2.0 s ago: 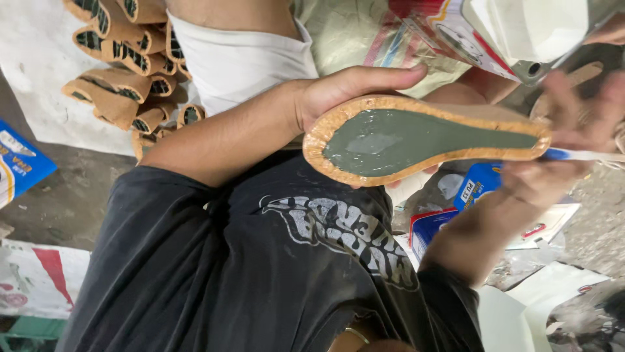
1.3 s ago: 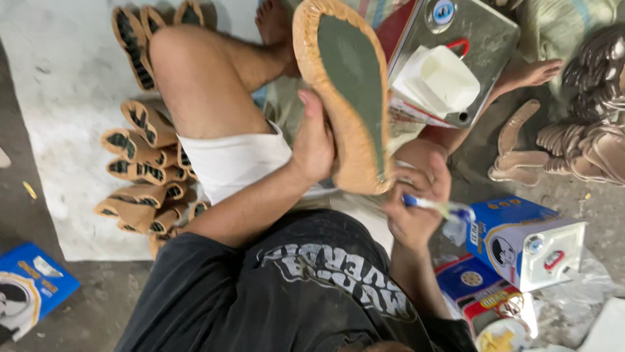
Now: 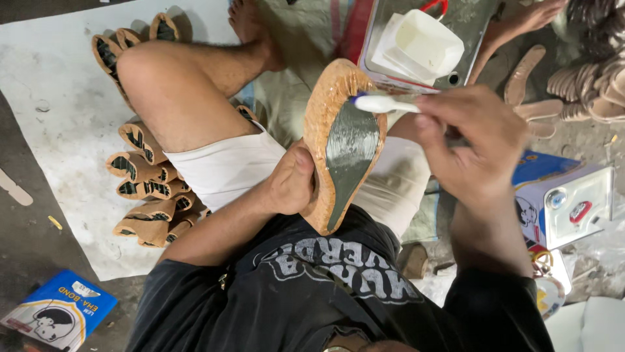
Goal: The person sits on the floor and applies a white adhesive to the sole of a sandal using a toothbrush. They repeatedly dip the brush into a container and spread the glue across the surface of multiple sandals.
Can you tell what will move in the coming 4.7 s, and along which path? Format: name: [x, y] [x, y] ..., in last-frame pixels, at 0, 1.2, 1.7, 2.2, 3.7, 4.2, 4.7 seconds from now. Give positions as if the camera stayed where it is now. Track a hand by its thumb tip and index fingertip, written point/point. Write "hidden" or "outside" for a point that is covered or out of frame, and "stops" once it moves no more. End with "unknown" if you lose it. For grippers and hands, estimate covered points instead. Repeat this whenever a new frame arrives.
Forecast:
white and blue toothbrush: [405, 106] [366, 155] [367, 146] [380, 134] [466, 113] [490, 76] [501, 113]
cork wedge sandal sole with green bottom: [345, 145] hidden hidden outside hidden hidden hidden
cork wedge sandal sole with green bottom: hidden hidden hidden hidden hidden [183, 84] [358, 118]
right hand: [416, 121]/[419, 116] [370, 159]/[372, 150] [370, 151]/[372, 143] [380, 133]/[382, 126] [462, 119]/[467, 112] [478, 74]/[481, 68] [505, 123]/[507, 115]

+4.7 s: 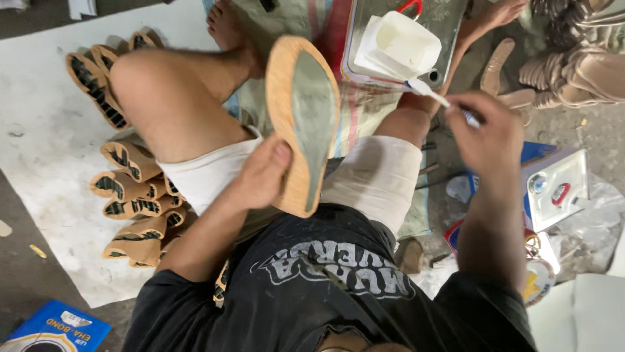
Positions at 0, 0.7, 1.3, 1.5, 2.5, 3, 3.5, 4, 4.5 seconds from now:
white and blue toothbrush: [444, 102] [390, 118] [381, 128] [379, 123] [379, 124] [371, 146] [373, 144] [371, 135] [368, 132]
cork wedge sandal sole with green bottom: [303, 125] [341, 143] [331, 136] [329, 136] [329, 137] [318, 120] [322, 127] stops
left hand: [283, 146]/[309, 141] [327, 172]/[340, 157] [316, 156]/[333, 154] [315, 153]/[333, 151] [317, 154]/[331, 154] [312, 143]/[325, 134] [315, 146]/[327, 140] [311, 144]/[329, 136] [310, 139]/[329, 129]
right hand: [450, 110]/[450, 102] [393, 122]/[399, 114] [386, 127]/[392, 120] [385, 124]/[390, 116] [390, 124]/[393, 118] [376, 147]/[376, 138] [376, 142]/[377, 134] [375, 135]/[378, 128] [373, 134]/[377, 127]

